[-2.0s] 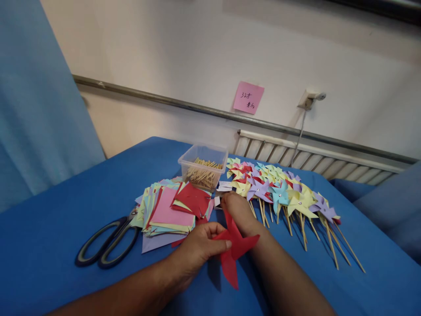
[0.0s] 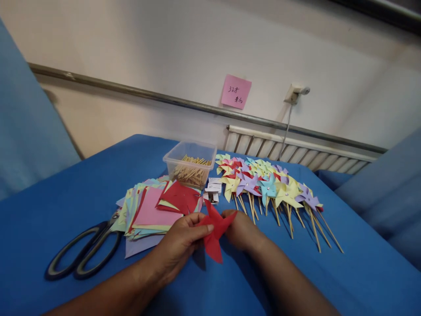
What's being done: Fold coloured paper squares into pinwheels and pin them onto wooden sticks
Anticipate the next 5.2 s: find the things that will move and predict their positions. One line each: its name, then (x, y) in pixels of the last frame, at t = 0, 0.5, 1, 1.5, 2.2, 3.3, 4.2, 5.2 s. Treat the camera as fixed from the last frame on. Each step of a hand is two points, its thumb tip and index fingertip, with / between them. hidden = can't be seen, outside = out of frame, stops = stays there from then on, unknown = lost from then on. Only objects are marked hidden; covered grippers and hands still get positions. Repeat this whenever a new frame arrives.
red folded paper pinwheel: (215, 227) (213, 221) (213, 219) (210, 217) (212, 219) (212, 220) (207, 217) (213, 225)
left hand: (218, 226)/(213, 225) (214, 219)/(213, 217) (214, 218)/(215, 216) (212, 214)/(210, 213) (213, 218)/(212, 219) (214, 219)/(208, 219) (209, 217)/(202, 217) (218, 225)/(211, 224)
right hand: (219, 224)/(221, 227) (227, 220)/(225, 222) unknown

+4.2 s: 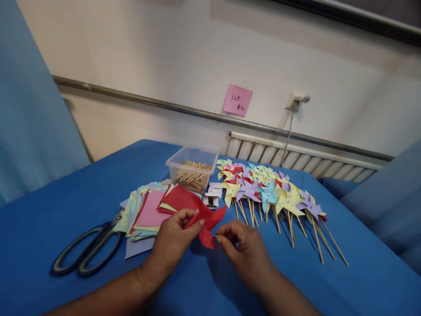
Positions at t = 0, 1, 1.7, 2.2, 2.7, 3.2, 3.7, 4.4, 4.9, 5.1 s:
red folded paper pinwheel: (206, 221) (212, 229) (211, 229) (213, 231) (213, 236) (212, 235) (213, 236) (212, 239) (218, 233) (217, 228)
left hand: (208, 221)/(201, 221) (216, 230)/(209, 228) (213, 232)/(208, 232) (208, 237)/(210, 237) (205, 242)/(212, 239) (205, 241)/(215, 238) (204, 243)/(214, 240) (207, 242)/(213, 239) (206, 225)/(201, 210) (207, 225)/(214, 232)
right hand: (221, 236)/(218, 240) (218, 232)/(217, 235) (218, 234)/(216, 238) (219, 235)/(223, 215) (219, 237)/(218, 237) (219, 237)/(217, 239) (221, 239)/(217, 239) (223, 238)/(217, 239) (231, 237)/(223, 235) (230, 237)/(222, 235)

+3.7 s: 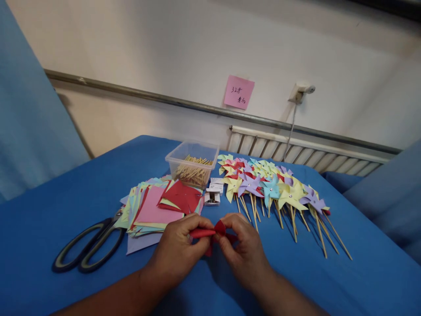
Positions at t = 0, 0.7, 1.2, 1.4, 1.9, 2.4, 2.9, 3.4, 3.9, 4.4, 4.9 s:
red folded paper pinwheel: (214, 232) (213, 235) (219, 229) (218, 224) (209, 223) (209, 224) (219, 242) (221, 248) (221, 247) (216, 224) (219, 224)
thin wooden stick: hidden hidden hidden hidden hidden hidden hidden hidden hidden (230, 228) (228, 240)
left hand: (205, 239)/(215, 236) (208, 238)/(214, 235) (207, 221)/(201, 206) (207, 221)/(214, 228) (213, 225)/(215, 217) (212, 223)/(207, 222) (218, 243)/(210, 236) (222, 258)/(217, 252) (216, 253)/(214, 248) (217, 224)/(208, 225) (222, 225)/(216, 222)
right hand: (222, 235)/(218, 235) (224, 234)/(219, 235) (232, 233)/(225, 231) (232, 233)/(223, 231) (221, 232)/(212, 228) (225, 234)/(216, 225) (200, 153)/(198, 155) unknown

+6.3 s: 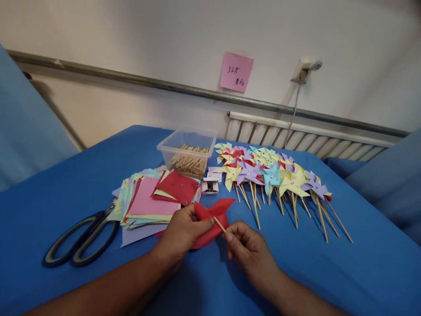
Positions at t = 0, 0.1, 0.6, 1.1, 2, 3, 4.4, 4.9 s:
red folded paper pinwheel: (212, 219) (212, 220) (212, 220) (212, 219) (213, 218) (217, 211) (218, 216) (212, 207)
thin wooden stick: (224, 231) (224, 232) (225, 232) (225, 231) (226, 231) (227, 226) (233, 251) (222, 232)
left hand: (219, 217)/(206, 222) (219, 218)/(206, 221) (218, 218)/(205, 221) (219, 218)/(206, 221) (219, 218)/(208, 222) (215, 212)/(213, 219) (218, 215)/(212, 215) (211, 208)/(206, 204)
right hand: (224, 231)/(226, 245) (224, 232)/(226, 245) (223, 234)/(226, 244) (223, 232)/(227, 244) (223, 231)/(228, 243) (227, 225)/(228, 239) (224, 226)/(216, 239) (217, 235)/(222, 239)

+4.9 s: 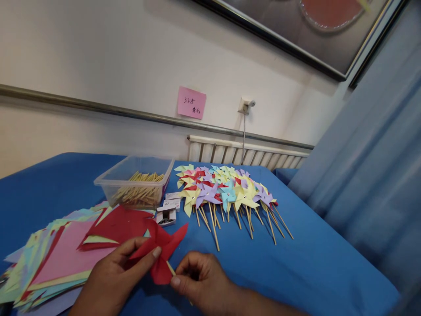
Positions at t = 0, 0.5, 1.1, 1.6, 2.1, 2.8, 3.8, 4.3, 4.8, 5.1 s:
red folded paper pinwheel: (161, 249) (209, 200) (259, 198) (260, 202) stops
thin wooden stick: (175, 276) (215, 234) (263, 220) (263, 228) stops
left hand: (163, 250)/(158, 245) (167, 249)/(164, 239) (167, 255)/(167, 252) (170, 255)/(169, 256) (167, 257)/(166, 259) (158, 249)/(161, 242) unknown
right hand: (167, 281)/(177, 284) (217, 228)/(218, 236) (262, 215)/(261, 223) (266, 216)/(266, 219) (173, 269)/(160, 277) (169, 265)/(158, 271) (167, 267)/(148, 276) (168, 269)/(147, 280) (167, 269)/(147, 280) (164, 250)/(162, 244)

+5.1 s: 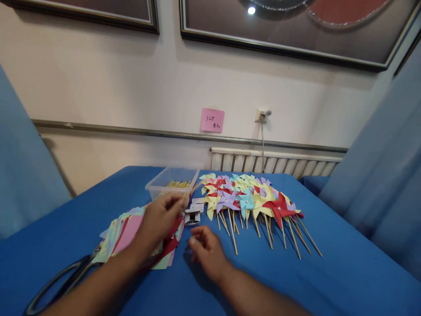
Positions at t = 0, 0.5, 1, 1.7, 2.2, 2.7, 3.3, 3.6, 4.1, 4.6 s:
thin wooden stick: (189, 194) (203, 242) (203, 252) (201, 257) stops
red paper square with slits: (172, 228) (172, 228) (172, 228) (172, 228) (172, 228) (165, 224) (165, 223) (159, 216) (184, 239) (187, 243)
left hand: (183, 200)/(185, 201) (182, 231)/(185, 225) (170, 235)/(171, 230) (168, 240)/(173, 231) (167, 239)/(172, 230) (169, 234)/(170, 236) (165, 230)/(172, 230) (160, 217)/(164, 213) (185, 228)/(182, 225) (187, 228)/(187, 231)
right hand: (192, 240)/(191, 236) (200, 236)/(206, 251) (198, 253)/(203, 262) (201, 230)/(207, 243) (197, 235)/(204, 244) (195, 238)/(203, 245) (194, 240)/(202, 247) (194, 241)/(202, 248) (207, 225)/(204, 236) (198, 234)/(196, 235)

